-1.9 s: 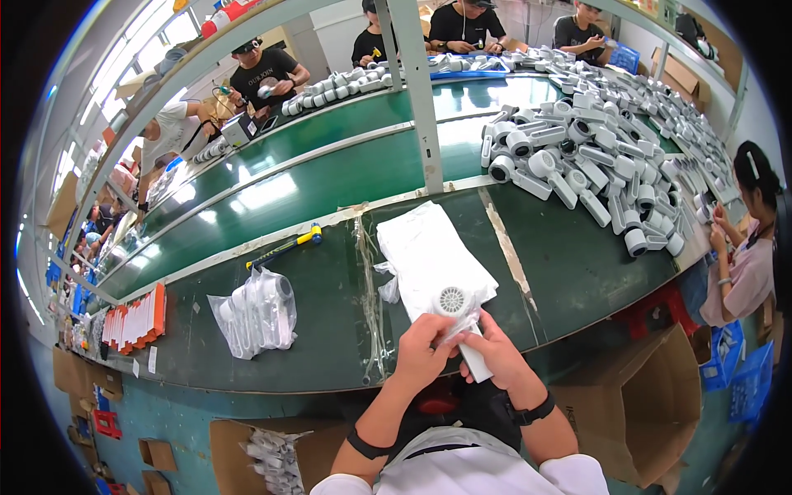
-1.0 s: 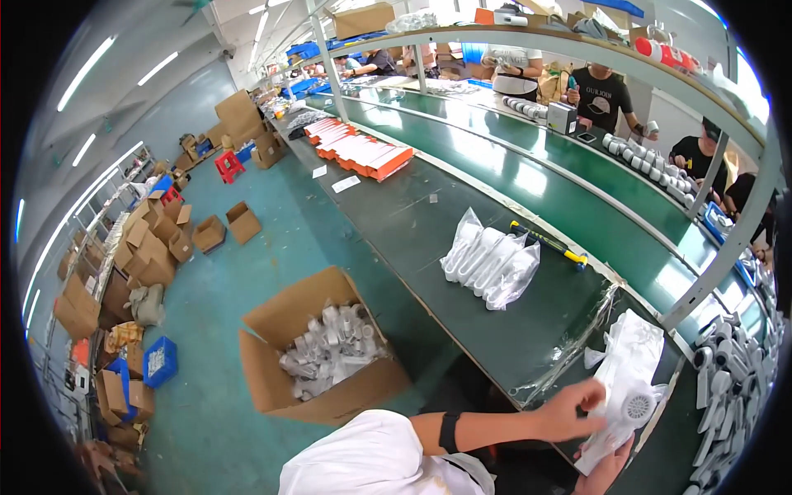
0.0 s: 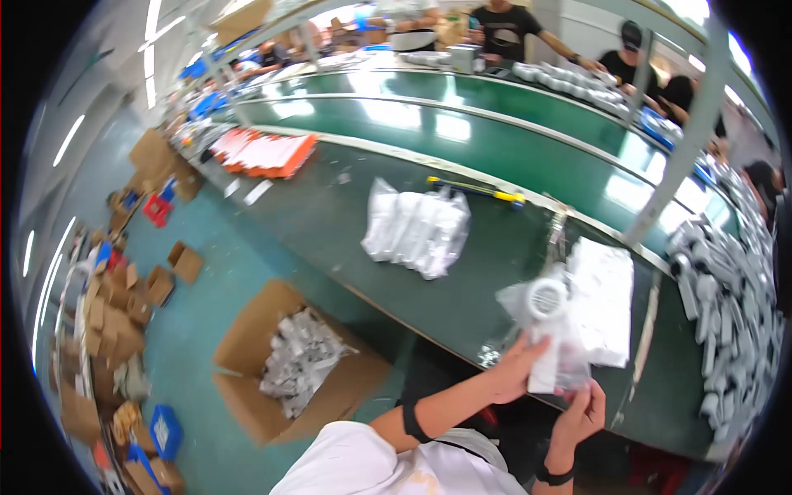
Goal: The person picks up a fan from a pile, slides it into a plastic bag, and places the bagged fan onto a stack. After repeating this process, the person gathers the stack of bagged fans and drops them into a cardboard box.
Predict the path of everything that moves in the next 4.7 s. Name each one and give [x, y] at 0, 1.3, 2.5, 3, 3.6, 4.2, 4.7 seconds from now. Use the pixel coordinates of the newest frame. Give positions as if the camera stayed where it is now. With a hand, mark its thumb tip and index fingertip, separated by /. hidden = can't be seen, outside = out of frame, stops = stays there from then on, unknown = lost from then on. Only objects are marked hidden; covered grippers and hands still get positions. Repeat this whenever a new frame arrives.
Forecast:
white handheld fan: [544, 324] [377, 210] [368, 215] [366, 216] [368, 216] [369, 216] hidden
clear plastic bag: [548, 334] [374, 217] [365, 221] [364, 222] [365, 223] [366, 222] hidden
bunch of bagged fans: [416, 229] [419, 226] [413, 227] [412, 228] [414, 226] [416, 225] [329, 219]
left hand: [546, 334]/[553, 323] [438, 255]/[408, 218] [423, 265]/[402, 232] [421, 266]/[403, 229] [424, 260]/[404, 234] [424, 258]/[405, 234] [343, 261]/[322, 248]
right hand: [585, 386]/[584, 378] [547, 374]/[549, 376] [545, 376]/[547, 378] unknown

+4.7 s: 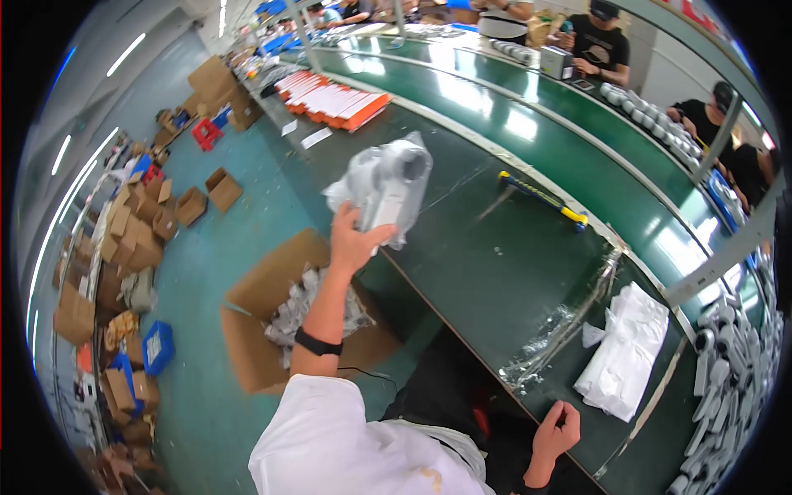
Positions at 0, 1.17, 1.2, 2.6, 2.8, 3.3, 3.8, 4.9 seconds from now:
bunch of bagged fans: [384, 186] [328, 341] [328, 341] hidden hidden hidden hidden hidden
white handheld fan: hidden hidden hidden [709, 384] [709, 384] [708, 384] [652, 460] [586, 427]
left hand: [388, 233]/[368, 214] [316, 342]/[305, 354] [314, 344]/[303, 356] [494, 293]/[496, 290] [495, 292]/[496, 289] [493, 288]/[493, 291] [589, 392]/[599, 383] [614, 379]/[614, 374]
right hand: [559, 403]/[560, 405] [582, 402]/[583, 409] [581, 401]/[582, 407] [660, 442]/[674, 443] [684, 411]/[703, 408] [690, 407]/[700, 404] [619, 468]/[644, 450] [578, 436]/[597, 418]

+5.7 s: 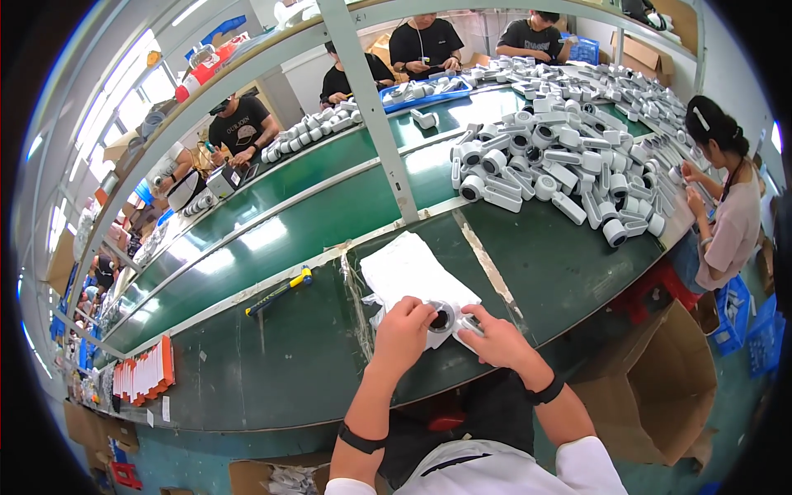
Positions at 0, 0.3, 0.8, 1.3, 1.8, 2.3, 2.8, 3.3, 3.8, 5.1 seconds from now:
white handheld fan: [453, 322] [453, 319] [461, 318] [386, 342] [282, 348] stops
clear plastic bag: [433, 318] [445, 315] [461, 321] [388, 341] [282, 348] stops
white handheld fan: [488, 193] [488, 193] [488, 193] [488, 193] [488, 193] [485, 197] [506, 253] [496, 319] [471, 286] [452, 332]
left hand: [433, 317]/[430, 312] [458, 346]/[459, 341] [441, 356]/[431, 341] [374, 342]/[400, 327] [291, 364]/[268, 354] [285, 365]/[259, 357] [439, 335]/[434, 327] [436, 321]/[432, 320] [437, 318]/[434, 315] [416, 311]/[417, 308]
right hand: [463, 335]/[466, 311] [462, 335]/[478, 300] [459, 333]/[464, 309] [434, 344]/[434, 336] [488, 243]/[495, 236] [500, 217]/[505, 202] [518, 283]/[511, 271] [490, 356]/[494, 328] [449, 317]/[477, 295] [466, 337]/[477, 293]

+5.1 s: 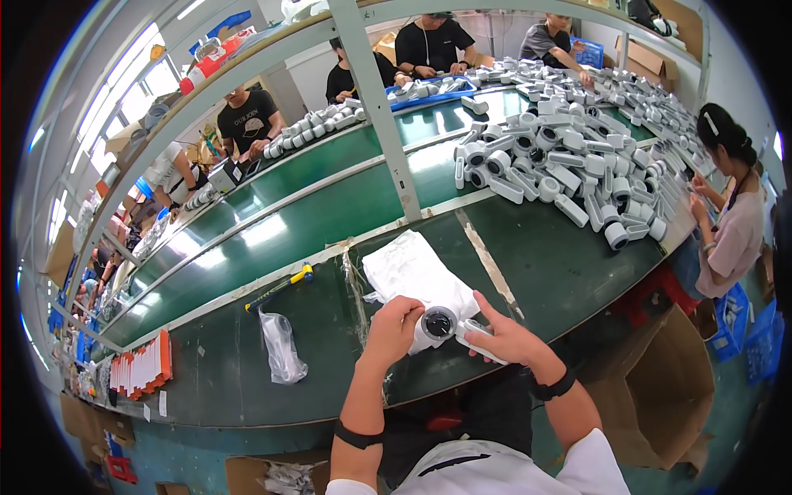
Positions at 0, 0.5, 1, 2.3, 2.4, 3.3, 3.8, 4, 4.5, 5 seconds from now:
white handheld fan: [455, 330] [454, 323] [456, 311] [396, 331] [382, 337] [262, 350] stops
clear plastic bag: [429, 324] [434, 319] [441, 310] [406, 335] [392, 338] [262, 350] stops
white handheld fan: [561, 199] [561, 199] [561, 199] [561, 199] [561, 199] [561, 199] [561, 199] [561, 199] [558, 200] [547, 277]
left hand: [420, 309]/[420, 306] [428, 312]/[423, 307] [435, 317]/[433, 311] [402, 337]/[405, 322] [387, 340]/[391, 324] [272, 364]/[253, 358] [326, 363]/[317, 355] [364, 368]/[356, 360] [359, 368]/[355, 363] [449, 349]/[443, 333]
right hand: [469, 337]/[480, 292] [466, 333]/[462, 305] [465, 327]/[470, 298] [437, 334]/[436, 321] [433, 337]/[434, 332] [433, 378]/[435, 375] [441, 370]/[441, 364] [521, 279]/[524, 272] [563, 223]/[573, 210] [558, 293]/[549, 291]

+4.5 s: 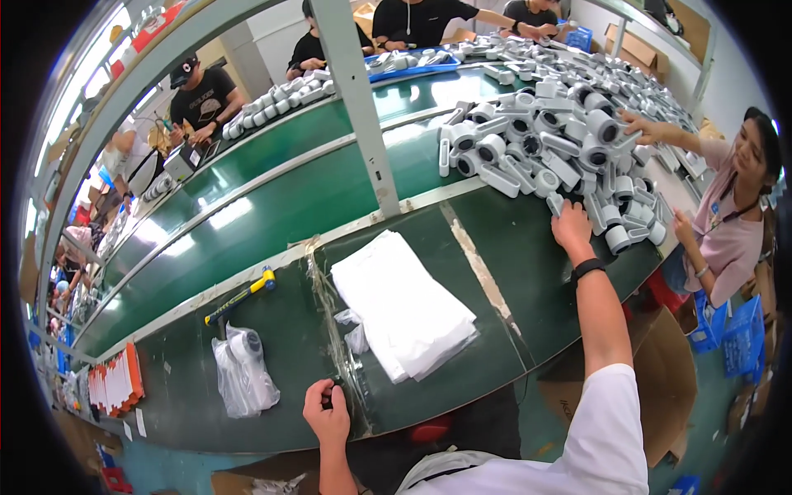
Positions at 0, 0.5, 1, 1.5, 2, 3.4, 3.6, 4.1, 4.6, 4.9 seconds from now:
white handheld fan: [552, 193] [547, 290] [551, 336] [502, 338] [481, 305] [454, 343] [450, 346] [455, 337] [428, 353] [389, 360]
clear plastic bag: hidden hidden hidden [432, 338] [433, 339] [438, 335] [444, 336] [455, 337] [430, 354] [397, 361]
left hand: [336, 388]/[331, 383] [437, 372]/[431, 358] [437, 351]/[432, 350] [432, 339]/[428, 333] [426, 333]/[422, 329] [435, 361]/[437, 354] [448, 369]/[449, 366] [469, 392]/[471, 388] [416, 362]/[421, 346] [378, 368]/[394, 353]
right hand: [556, 219]/[568, 204] [558, 306]/[546, 302] [538, 350]/[541, 329] [472, 357]/[489, 338] [450, 326]/[465, 313] [460, 351]/[466, 322] [459, 348]/[473, 312] [453, 346]/[466, 316] [442, 355]/[441, 339] [439, 357]/[440, 350]

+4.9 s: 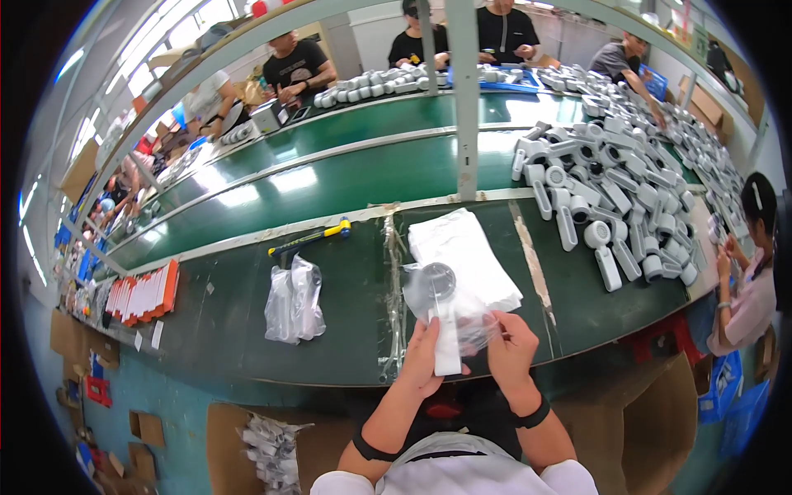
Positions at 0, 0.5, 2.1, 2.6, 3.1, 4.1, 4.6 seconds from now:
white handheld fan: [442, 312] [308, 307] [265, 312] [265, 312] [263, 312] [256, 312] [256, 312]
clear plastic bag: [448, 314] [310, 309] [265, 312] [265, 312] [263, 312] [256, 312] [256, 312]
left hand: [430, 318]/[445, 311] [319, 334]/[310, 318] [256, 340]/[253, 333] [265, 355]/[262, 353] [270, 349]/[260, 345] [262, 347]/[258, 342] [291, 361]/[287, 354]
right hand: [484, 321]/[486, 316] [447, 367]/[447, 359] [461, 359]/[462, 357] [460, 359]/[462, 358] [459, 360]/[461, 359] [457, 362]/[459, 360] [496, 348]/[496, 346]

